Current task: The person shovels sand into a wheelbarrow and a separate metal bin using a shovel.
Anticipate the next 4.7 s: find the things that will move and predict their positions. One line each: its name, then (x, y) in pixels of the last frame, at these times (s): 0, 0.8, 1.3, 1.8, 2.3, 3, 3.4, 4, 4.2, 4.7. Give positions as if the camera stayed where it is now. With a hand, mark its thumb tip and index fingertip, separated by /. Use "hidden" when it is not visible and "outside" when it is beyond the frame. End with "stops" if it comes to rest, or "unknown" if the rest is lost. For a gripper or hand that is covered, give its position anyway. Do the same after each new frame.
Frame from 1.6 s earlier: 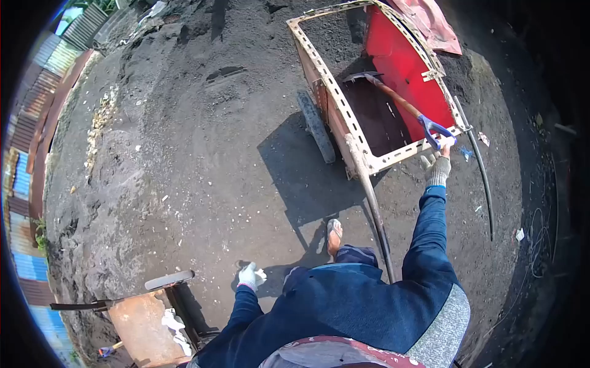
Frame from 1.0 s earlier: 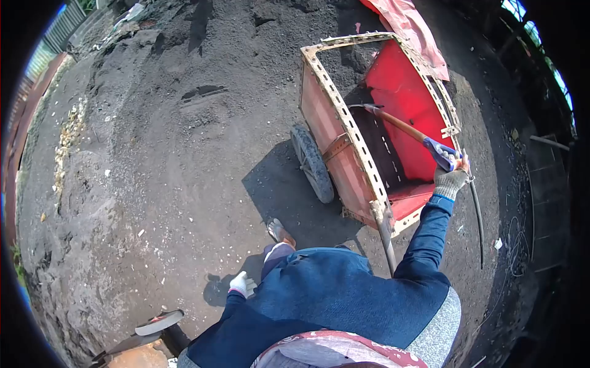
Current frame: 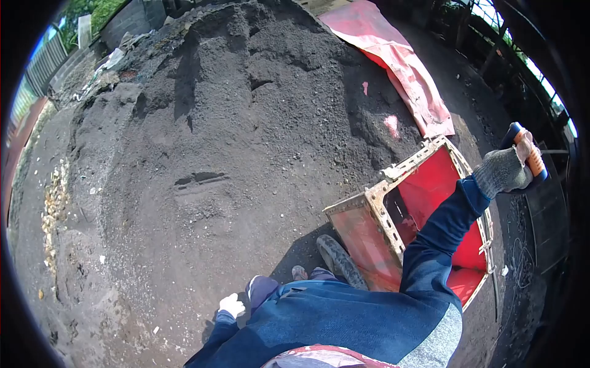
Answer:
wooden shovel with blue D-grip: (513, 144) outside (280, 11) (279, 83) (279, 94) (279, 113) (283, 114) (322, 94) (333, 91) (360, 102)
left hand: (241, 300)/(242, 301) (204, 228)/(208, 231) (210, 200)/(209, 203) (233, 101)/(237, 102) (266, 85)/(267, 92) (261, 107)/(262, 109) (267, 106)/(267, 107) (319, 79)/(318, 80) (322, 71)/(321, 72) (347, 69)/(348, 69)

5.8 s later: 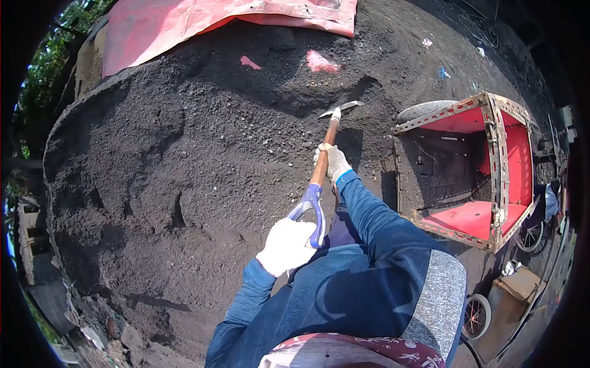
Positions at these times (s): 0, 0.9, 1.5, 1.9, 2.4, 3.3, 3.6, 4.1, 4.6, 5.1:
wooden shovel with blue D-grip: (324, 155) (338, 142) (287, 214) (267, 225) (254, 221) (176, 227) (143, 172) (176, 169) (251, 211) (306, 206)
left hand: (317, 241)/(312, 240) (336, 209)/(334, 208) (274, 306)/(265, 293) (231, 319)/(232, 304) (253, 314)/(257, 309) (208, 306)/(214, 299) (152, 217)/(153, 218) (195, 236)/(205, 228) (215, 293)/(228, 297) (217, 241)/(216, 237)
right hand: (321, 146)/(321, 149) (331, 137)/(331, 140) (294, 175)/(297, 175) (279, 156)/(280, 163) (248, 181)/(254, 182) (172, 211)/(175, 210) (144, 157)/(146, 158) (167, 160)/(169, 162) (252, 200)/(254, 202) (342, 176)/(342, 181)

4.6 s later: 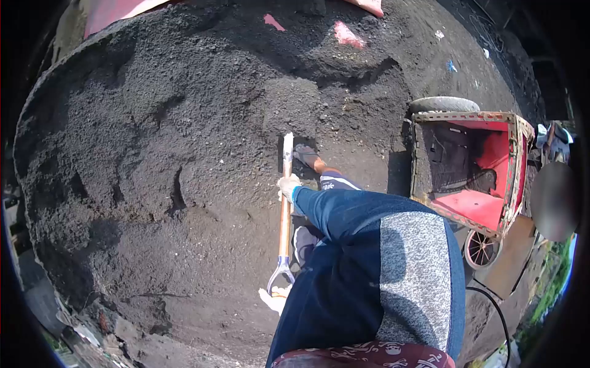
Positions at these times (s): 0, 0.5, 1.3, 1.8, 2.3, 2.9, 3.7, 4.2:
wooden shovel with blue D-grip: (287, 193) (382, 196) (306, 205) (249, 195) (37, 234) (201, 189) (146, 207) (167, 164)
left hand: (257, 293)/(271, 294) (312, 250)/(304, 243) (254, 302)/(256, 297) (255, 330)/(259, 323) unknown
right hand: (280, 178)/(281, 180) (395, 163)/(394, 168) (309, 151)/(307, 155) (230, 132)/(233, 136) (35, 213)/(38, 219) (219, 156)/(217, 159) (153, 172)/(157, 176) (184, 142)/(184, 144)

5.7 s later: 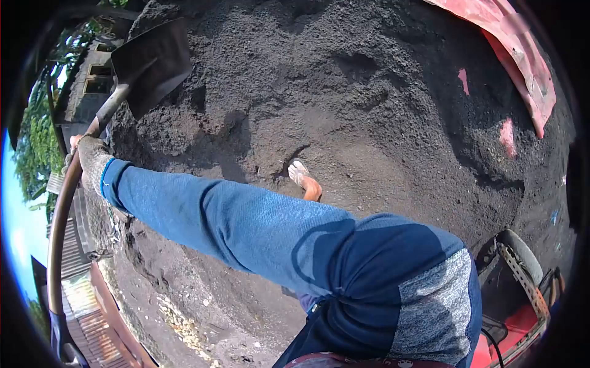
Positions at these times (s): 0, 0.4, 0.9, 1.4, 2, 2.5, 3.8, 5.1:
wooden shovel with blue D-grip: hidden (239, 123) (433, 249) (300, 236) (140, 205) (249, 204) (213, 178) (282, 215)

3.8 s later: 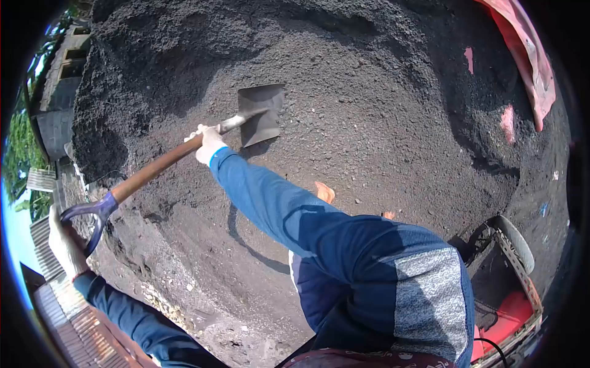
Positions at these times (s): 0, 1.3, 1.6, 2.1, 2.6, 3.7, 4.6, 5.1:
wooden shovel with blue D-grip: (180, 153) (270, 199) (116, 183) (288, 170) (437, 267) (376, 198) (183, 179) (314, 180)
left hand: (58, 212)/(73, 224) (144, 333)/(154, 328) unknown
right hand: (203, 124)/(202, 128) (289, 137)/(291, 145) (137, 132)/(138, 138) (318, 146)/(316, 148) (454, 245)/(446, 246) (394, 184)/(391, 183) (198, 147)/(193, 150) (335, 161)/(331, 161)

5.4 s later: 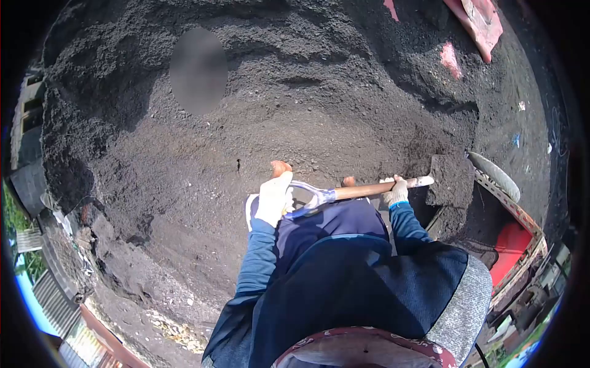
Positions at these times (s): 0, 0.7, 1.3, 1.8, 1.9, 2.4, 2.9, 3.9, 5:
wooden shovel with blue D-grip: (372, 190) (137, 131) (262, 144) (377, 187) (348, 180) (252, 140) (357, 180) (386, 172) (356, 217)
left hand: (286, 179)/(288, 189) (77, 263)/(91, 262) (179, 180)/(186, 188) (284, 162)/(286, 177) (243, 179)/(249, 193) (164, 195)/(177, 211) (254, 183)/(258, 197) (404, 251)/(392, 231) (361, 277)/(346, 263)
right hand: (390, 173)/(388, 178) (143, 106)/(143, 110) (274, 118)/(271, 120) (396, 173)/(390, 177) (370, 160)/(367, 164) (258, 123)/(253, 126) (367, 167)/(363, 168) (363, 169)/(363, 172) (344, 182)/(336, 188)

